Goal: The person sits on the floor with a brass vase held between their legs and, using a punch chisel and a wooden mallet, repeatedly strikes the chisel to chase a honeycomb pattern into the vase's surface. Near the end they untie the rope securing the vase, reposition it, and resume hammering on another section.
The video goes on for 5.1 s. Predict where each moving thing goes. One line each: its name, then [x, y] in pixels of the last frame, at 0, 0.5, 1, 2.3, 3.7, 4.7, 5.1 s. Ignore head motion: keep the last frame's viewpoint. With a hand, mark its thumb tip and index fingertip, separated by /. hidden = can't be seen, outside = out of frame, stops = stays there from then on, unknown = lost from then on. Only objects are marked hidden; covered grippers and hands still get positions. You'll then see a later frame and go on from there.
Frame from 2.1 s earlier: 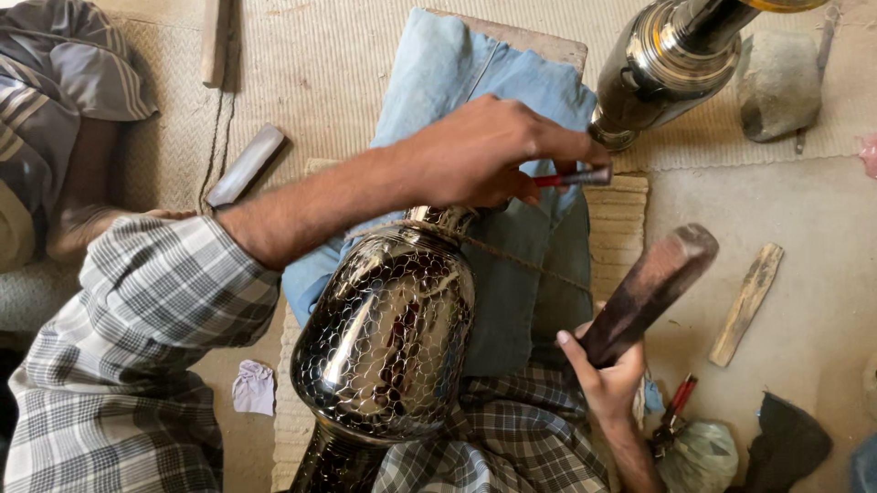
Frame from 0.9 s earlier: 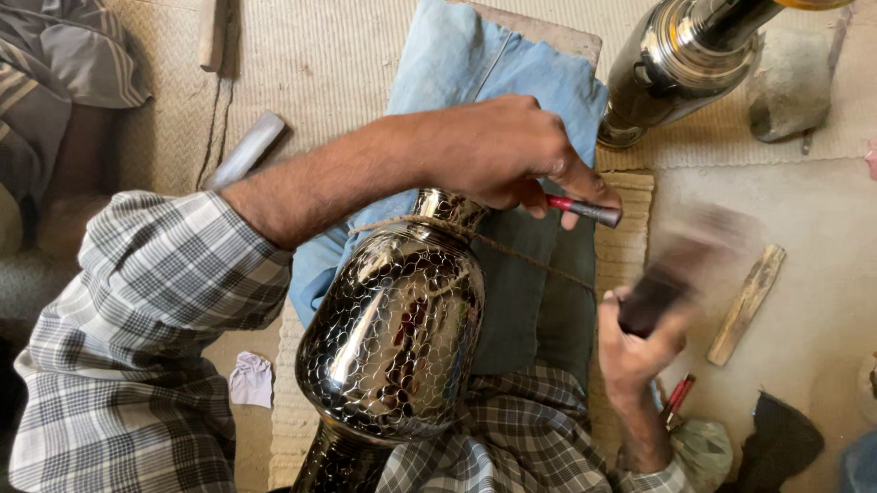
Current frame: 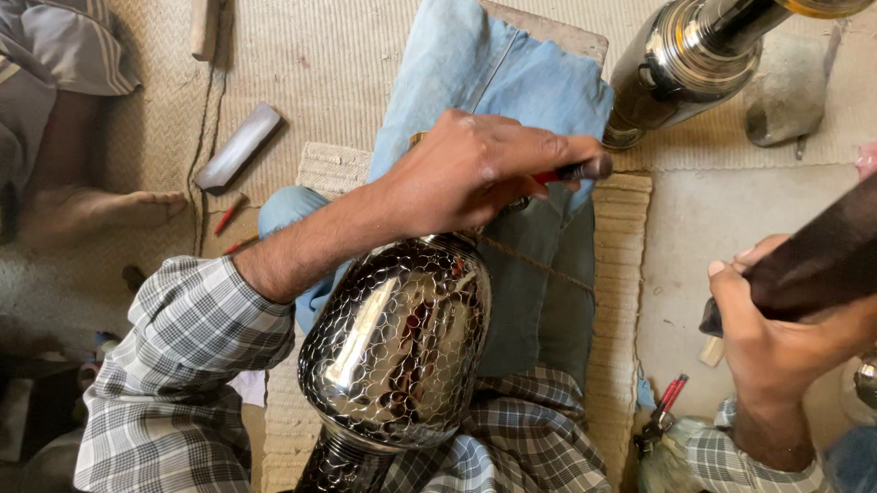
red-banded punch chisel: [571, 171] [564, 173] [568, 187] [564, 231] [599, 134] [576, 227] [582, 215]
dark wooden mallet stick: [809, 263] [697, 206] [690, 234] [675, 279] [759, 148] [707, 280] [676, 262]
left hand: [535, 191]/[590, 149] [525, 192]/[580, 148] [530, 197]/[590, 164] [529, 239]/[597, 234] [562, 157]/[608, 101] [537, 230]/[611, 218] [548, 232]/[621, 212]
right hand: [721, 278]/[825, 256] [700, 272]/[751, 213] [681, 285]/[751, 245] [612, 306]/[693, 293] [763, 236]/[846, 148] [646, 285]/[697, 274] [654, 289]/[709, 270]

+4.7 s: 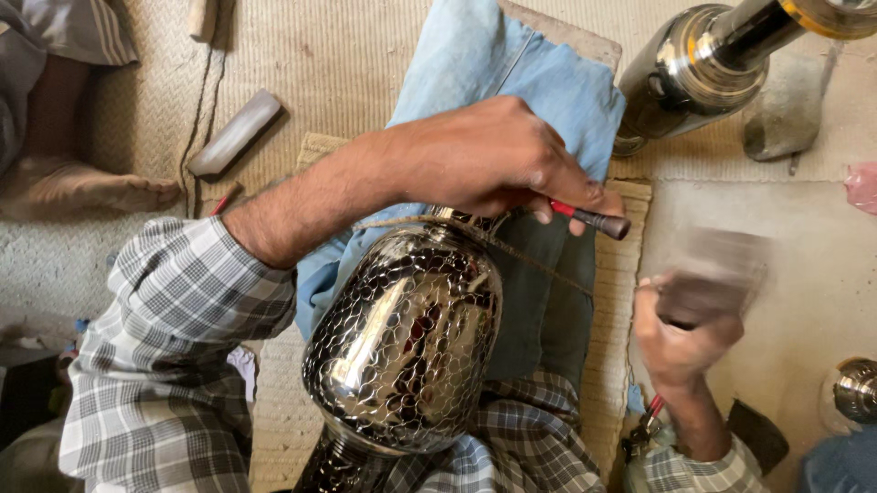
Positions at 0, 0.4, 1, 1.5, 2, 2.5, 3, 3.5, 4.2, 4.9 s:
red-banded punch chisel: [588, 218] [595, 205] [601, 202] [593, 214] [619, 140] [602, 95] [609, 119] [623, 174] [620, 159] [569, 72]
dark wooden mallet stick: [710, 281] [679, 262] [757, 260] [693, 257] outside outside [804, 133] [869, 232] [767, 212] [859, 45]
left hand: [546, 220]/[625, 209] [558, 222]/[637, 203] [555, 217]/[643, 192] [555, 222]/[643, 210] [578, 151]/[659, 107] [584, 135]/[627, 63] [578, 147]/[631, 86] [585, 187]/[656, 147] [581, 175]/[654, 129] [561, 120]/[582, 33]
right hand: [647, 284]/[701, 274] [654, 289]/[714, 270] [675, 289]/[768, 272] [696, 295]/[712, 290] [764, 243]/outside [819, 206]/[853, 170] [824, 232]/outside [758, 275]/[846, 223] [785, 262]/[843, 216] [835, 170]/[873, 88]

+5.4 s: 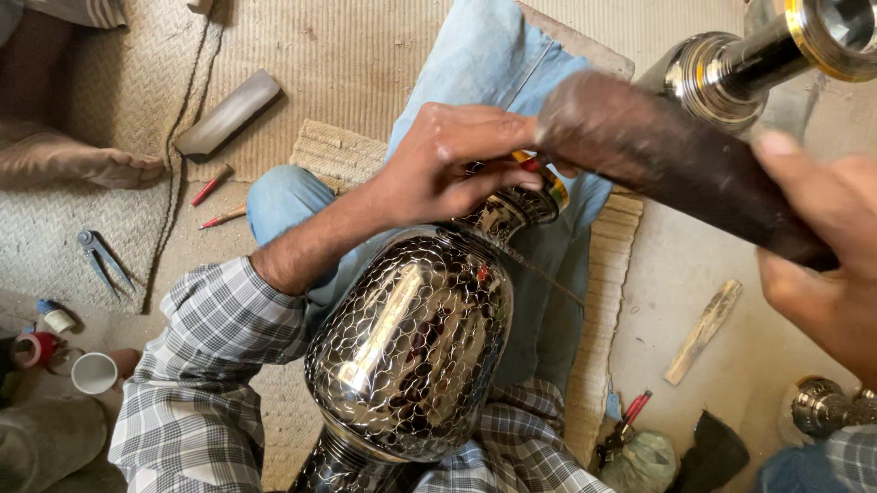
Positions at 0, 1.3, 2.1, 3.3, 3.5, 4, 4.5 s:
honeycomb-patterned brass vase: [410, 344] [410, 344] [410, 344] [401, 315] [400, 312] [408, 322] [440, 252]
red-banded punch chisel: [532, 162] [490, 135] [310, 199] hidden hidden hidden hidden
dark wooden mallet stick: [685, 167] [660, 108] [612, 309] hidden hidden [598, 310] [598, 310]
thin twisted rope: [518, 257] [518, 257] [518, 257] [547, 259] [542, 255] [547, 251] [626, 282]
left hand: [531, 182]/[564, 130] [499, 163]/[511, 121] [324, 208]/[326, 186] [320, 427]/[316, 384] [315, 422]/[318, 373] [335, 427]/[332, 400] [360, 343]/[359, 308]
right hand: [771, 234]/[787, 154] [768, 187]/[735, 93] [600, 305]/[649, 279] [615, 236]/[615, 232] [615, 243]/[614, 241] [626, 184]/[615, 155] [637, 181]/[630, 162]

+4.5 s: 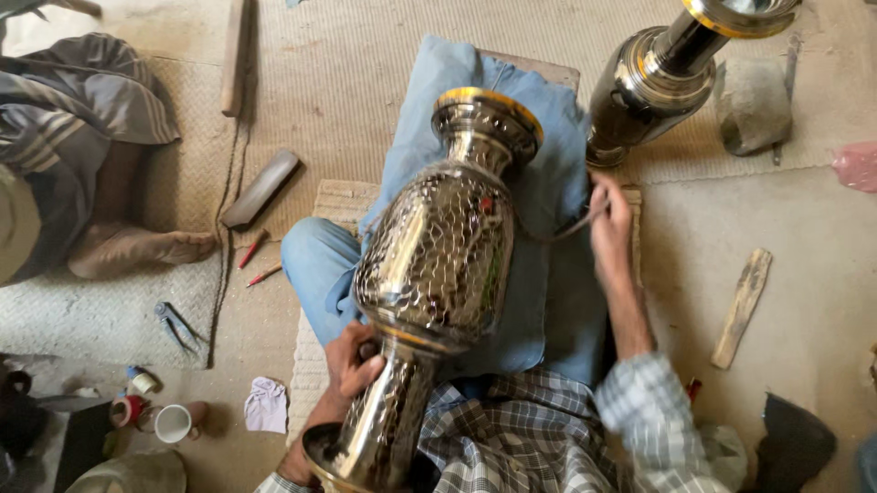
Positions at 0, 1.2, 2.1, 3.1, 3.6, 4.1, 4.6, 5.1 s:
honeycomb-patterned brass vase: [434, 260] [429, 147] [433, 52] [596, 149] [486, 252] [457, 260] [448, 287] [445, 263]
thin twisted rope: [559, 233] [433, 124] stops
denim-covered wooden work stand: [545, 171] [505, 91] [439, 70] stops
left hand: [380, 354]/[377, 326] [359, 133]/[370, 126] [340, 218]/[358, 218] [371, 243]/[385, 243] [379, 275]/[389, 276] [380, 240]/[406, 254] [378, 253]/[409, 279] [393, 246]/[389, 241]
right hand: [591, 163]/[585, 150] [528, 123]/[516, 127] [479, 173]/[445, 195] [707, 12]/outside [495, 200]/[504, 139] [451, 192]/[468, 137] [423, 225]/[429, 192] [440, 244]/[495, 184]

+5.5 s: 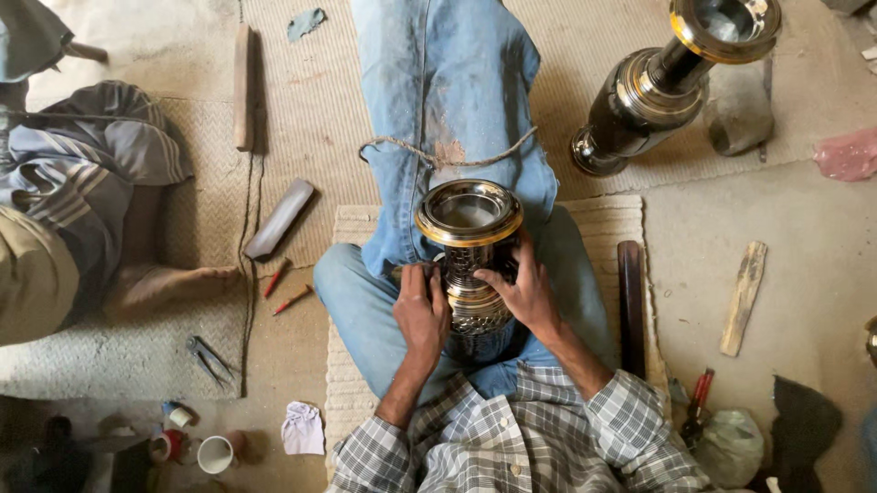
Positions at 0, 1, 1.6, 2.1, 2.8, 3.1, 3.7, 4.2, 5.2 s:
honeycomb-patterned brass vase: [470, 288] [455, 296] [476, 303] [468, 305] [461, 282] [460, 277] [459, 278] [477, 240] [477, 240]
red-banded punch chisel: hidden hidden hidden [369, 212] [407, 210] [403, 210] [408, 202] [430, 195] [481, 177]
dark wooden mallet stick: [630, 310] [630, 310] [630, 310] [630, 310] [624, 263] [628, 261] [633, 259] [631, 247] [585, 158]
left hand: [433, 274]/[432, 270] [421, 270]/[417, 264] [423, 262]/[415, 268] [393, 200]/[399, 226] [419, 208]/[412, 218] [420, 201]/[414, 214] [418, 204]/[396, 214] [462, 189]/[468, 171] [500, 188]/[476, 155]
right hand: [472, 267]/[512, 212] [451, 270]/[484, 215] [462, 264]/[485, 216] [511, 244]/[478, 218] [625, 251]/[643, 253] [614, 263]/[639, 254] [607, 254]/[638, 226] [616, 243]/[631, 221] [596, 207]/[596, 181]

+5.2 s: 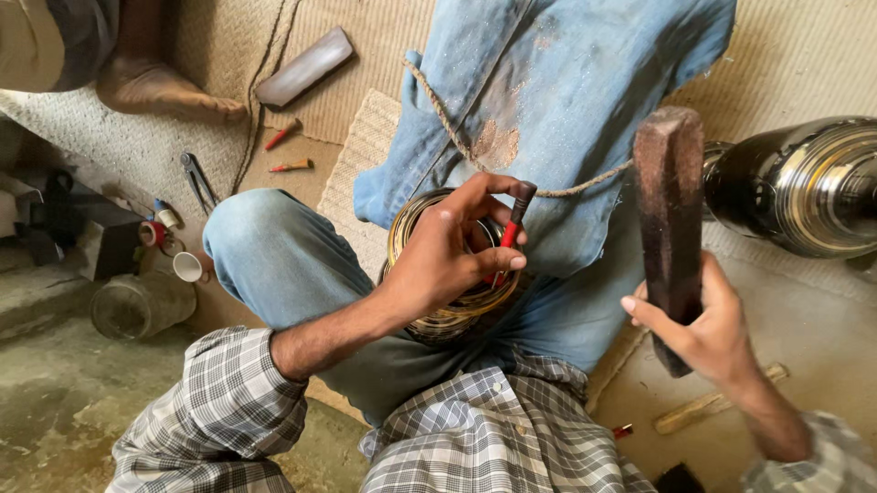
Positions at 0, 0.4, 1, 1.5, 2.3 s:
dark wooden mallet stick: [670, 240] [659, 222] [685, 186] [705, 159] [646, 188]
right hand: [634, 305]/[661, 274] [646, 284]/[664, 230] [649, 263]/[681, 143] [693, 245]/[719, 101] [679, 276]/[649, 170]

